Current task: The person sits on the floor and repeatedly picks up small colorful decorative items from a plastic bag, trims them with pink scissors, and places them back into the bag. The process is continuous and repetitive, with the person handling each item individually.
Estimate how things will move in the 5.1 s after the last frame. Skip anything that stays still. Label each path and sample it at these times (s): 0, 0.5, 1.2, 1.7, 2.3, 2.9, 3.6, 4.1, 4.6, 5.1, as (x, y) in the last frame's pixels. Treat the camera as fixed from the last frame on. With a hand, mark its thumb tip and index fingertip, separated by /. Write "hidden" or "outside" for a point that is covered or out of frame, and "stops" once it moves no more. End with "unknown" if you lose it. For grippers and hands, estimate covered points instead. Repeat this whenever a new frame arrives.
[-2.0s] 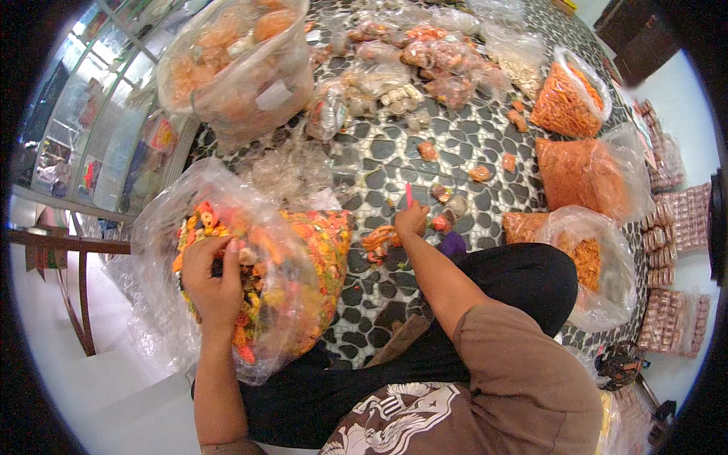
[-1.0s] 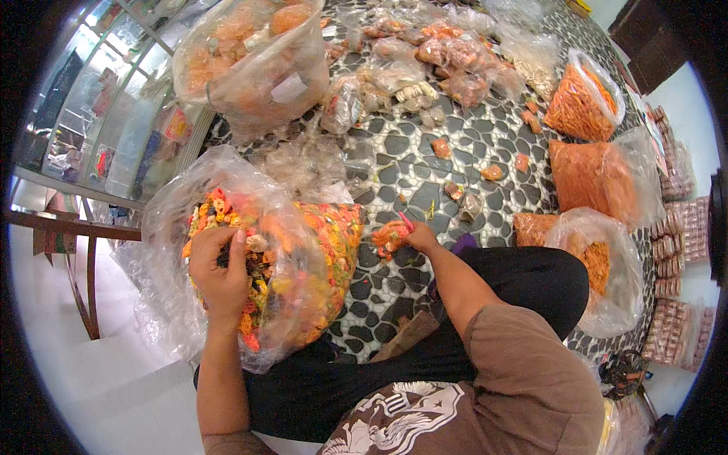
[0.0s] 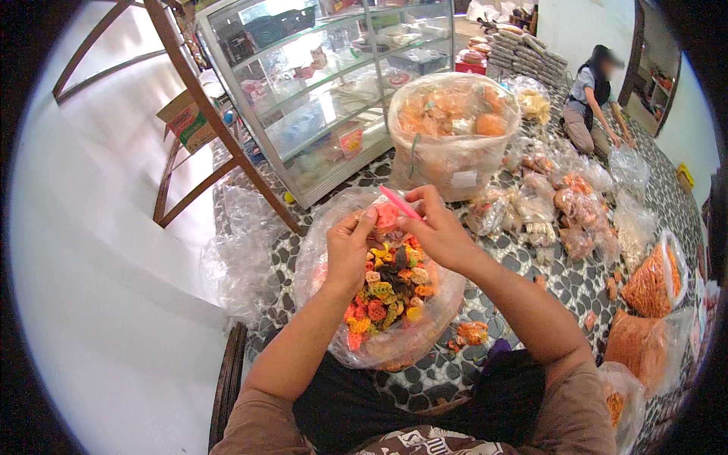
pink cutter: (402, 205) (368, 206) (363, 224) (386, 212) (388, 207) (409, 195) (416, 200) (406, 210) (405, 211) (397, 213)
small clear packet of pink snacks: (386, 216) (357, 208) (341, 213) (366, 221) (371, 218) (378, 227) (388, 227) (382, 228) (381, 225) (376, 232)
left hand: (370, 209)/(382, 214) (346, 206)/(350, 202) (322, 204)/(332, 209) (352, 211)/(362, 216) (380, 221)/(378, 208) (383, 224)/(387, 224) (389, 231)/(391, 225) (380, 235)/(380, 225) (375, 232)/(382, 227) (377, 244)/(378, 242)
right hand: (402, 220)/(410, 206) (392, 229)/(374, 198) (399, 259)/(372, 220) (379, 229)/(387, 213) (390, 221)/(394, 216) (400, 211)/(407, 216) (402, 212)/(406, 219) (396, 223)/(399, 226) (394, 227)/(394, 230) (387, 235)/(388, 217)

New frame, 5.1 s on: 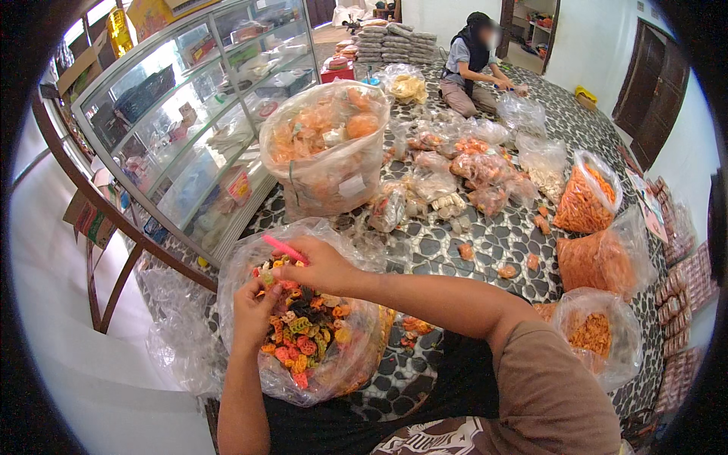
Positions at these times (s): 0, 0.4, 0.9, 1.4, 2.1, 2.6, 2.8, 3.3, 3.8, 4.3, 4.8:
pink cutter: (286, 249) (278, 258) (283, 249) (299, 244) (343, 190) (373, 226) (401, 267) (408, 263) (416, 259) (303, 238) (304, 243)
small clear packet of pink snacks: (271, 275) (271, 276) (277, 275) (274, 268) (308, 204) (360, 239) (385, 275) hidden hidden hidden hidden
small clear packet of yellow and orange snacks: (419, 328) (419, 328) (419, 328) (419, 328) (419, 328) (419, 328) (419, 328) (416, 320) (404, 267) (287, 259) (248, 279)
left hand: (279, 285)/(281, 283) (274, 288)/(270, 276) (260, 280)/(263, 274) (248, 273)/(254, 267) (276, 283)/(275, 285) (303, 283)/(298, 284) (308, 283)/(302, 284) (320, 279)/(315, 280) (318, 282)/(312, 282) (275, 264)/(287, 259) (264, 265)/(280, 272)
right hand: (284, 273)/(280, 256) (281, 274)/(283, 265) (282, 266)/(285, 259) (291, 264)/(293, 255) (327, 205)/(329, 210) (362, 237)/(362, 241) (389, 274)/(387, 274) (425, 331)/(428, 317) (402, 268)/(408, 265) (298, 258)/(303, 248) (303, 261)/(304, 243)

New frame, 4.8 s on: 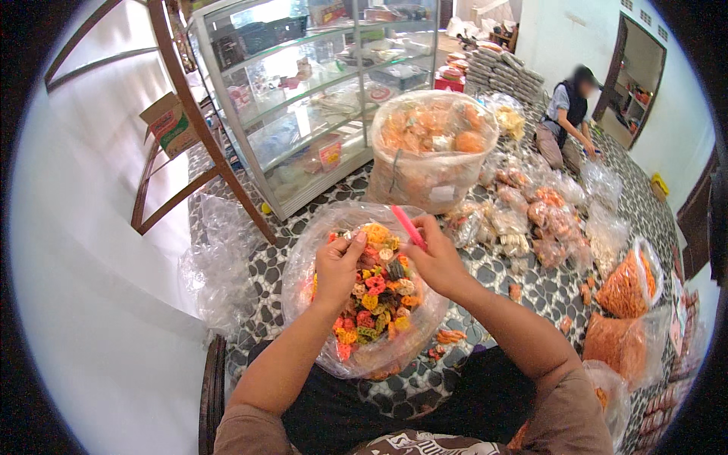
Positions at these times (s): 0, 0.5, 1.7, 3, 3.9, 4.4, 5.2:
pink cutter: (408, 227) hidden (391, 231) (403, 209) (402, 207) (394, 220) (441, 195)
small clear packet of yellow and orange snacks: (377, 239) (362, 225) (375, 239) (377, 244) (367, 241) (361, 238) (418, 188)
left hand: (361, 234)/(371, 245) (351, 227)/(360, 238) (359, 235)/(372, 237) (375, 241)/(380, 241) (355, 240)/(354, 237) (339, 233)/(348, 228) (363, 248)/(360, 243)
right hand: (402, 243)/(407, 227) (402, 255)/(377, 227) (387, 247)/(395, 235) (389, 223)/(391, 226) (383, 223)/(384, 229) (377, 238)/(376, 233) (423, 202)/(424, 208)

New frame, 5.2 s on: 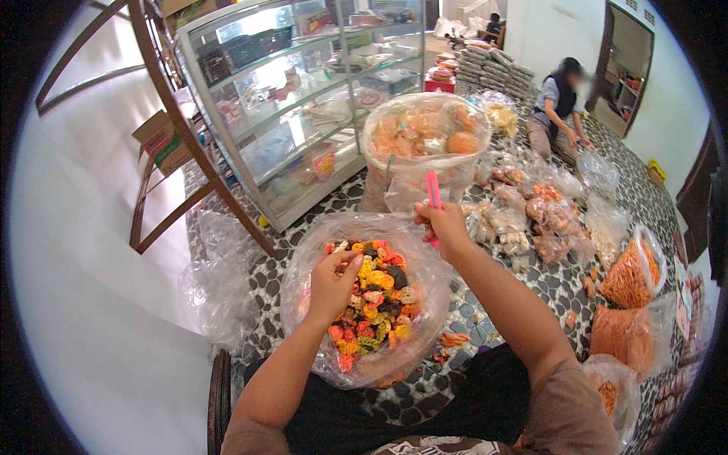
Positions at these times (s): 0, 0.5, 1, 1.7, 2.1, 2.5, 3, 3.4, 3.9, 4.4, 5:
pink cutter: (435, 199) (456, 265) (442, 345) (494, 258) (407, 225) (388, 222) (365, 246) (370, 262) (378, 236) (380, 228) (369, 244)
small clear packet of yellow and orange snacks: (407, 196) (441, 273) hidden hidden hidden hidden hidden hidden hidden hidden hidden
small clear packet of orange and red snacks: (440, 357) (440, 357) (444, 351) (483, 257) (395, 252) (338, 238) (333, 238) (327, 239) (355, 249) (356, 255) (352, 258)
left hand: (359, 258)/(356, 253) (383, 276)/(376, 269) (396, 280)/(392, 274) (394, 276)/(389, 264) (381, 253)/(384, 243) (343, 238)/(349, 238) (337, 237)/(339, 235) (326, 234)/(332, 236) (361, 245)/(361, 241) (371, 250)/(370, 247) (359, 247)/(364, 247)
right hand: (417, 207)/(419, 214) (447, 267)/(445, 270) (434, 355)/(444, 351) (474, 262)/(474, 258) (398, 256)/(398, 249) (397, 241)/(391, 216) (388, 275)/(367, 242) (393, 283)/(376, 252) (378, 250)/(384, 240) (384, 246)/(387, 234) (383, 256)/(382, 246)

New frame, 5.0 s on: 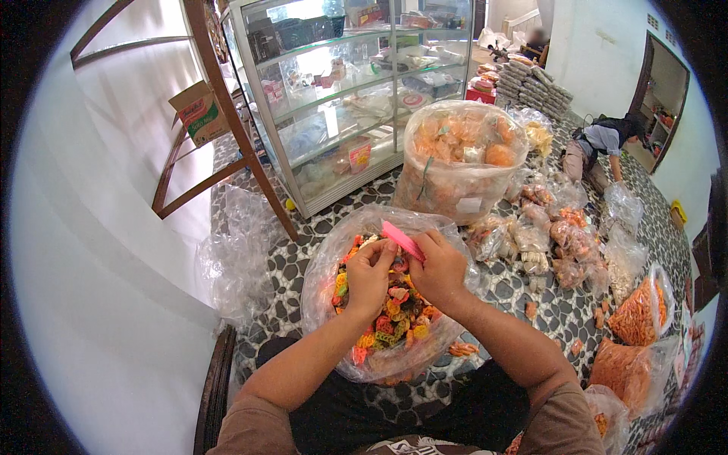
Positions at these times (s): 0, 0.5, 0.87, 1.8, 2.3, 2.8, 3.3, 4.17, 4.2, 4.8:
pink cutter: (403, 240) (427, 219) (430, 220) (431, 232) (436, 232) (439, 230) (456, 218) (476, 320) (476, 327) (512, 338)
small clear packet of orange and red snacks: (392, 250) (404, 250) (401, 251) (391, 250) (394, 252) (399, 249) (428, 232) (460, 324) (459, 329) hidden
left hand: (393, 242)/(396, 243) (400, 245)/(401, 242) (390, 243)/(395, 242) (377, 243)/(376, 246) (381, 247)/(378, 250) (383, 247)/(381, 254) (383, 245)/(384, 243) (413, 276)/(410, 272) (414, 276)/(412, 273) (413, 279)/(411, 279)
right hand: (414, 254)/(415, 244) (422, 233)/(429, 234) (417, 232)/(418, 239) (408, 249)/(411, 252) (413, 249)/(414, 244) (417, 243)/(418, 238) (436, 232)/(436, 232) (468, 314)/(468, 312) (469, 321)/(469, 319) (504, 346)/(517, 342)

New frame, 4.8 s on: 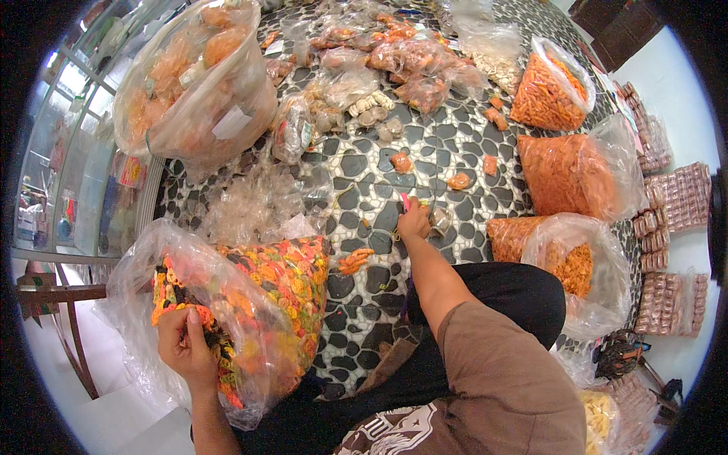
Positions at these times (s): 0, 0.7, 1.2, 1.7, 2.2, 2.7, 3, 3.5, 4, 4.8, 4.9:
pink cutter: (406, 202) (333, 161) (134, 287) (132, 313) (146, 307) (159, 301) (135, 296) (135, 303) (137, 293) (142, 270) (142, 268)
small clear packet of green and pink snacks: (422, 207) (305, 172) (119, 330) (122, 327) (116, 337) (116, 328) (115, 341) (120, 347) (121, 344) (134, 331) (135, 333)
left hand: (189, 313)/(190, 312) (188, 313)/(186, 308) (129, 323)/(135, 300) (134, 316)/(144, 305) (125, 324)/(135, 312) (117, 319)/(129, 306) (133, 316)/(140, 295) (129, 320)/(140, 304) (136, 321)/(144, 304) (144, 313)/(152, 300) (140, 314)/(145, 301)
right hand: (403, 216)/(414, 202) (312, 173)/(322, 167) (137, 322)/(137, 292) (157, 319)/(121, 299) (191, 335)/(139, 322) (175, 318)/(161, 289) (141, 324)/(141, 299) (145, 320)/(134, 299) (144, 312)/(146, 294) (147, 289)/(167, 278) (149, 289)/(166, 276)

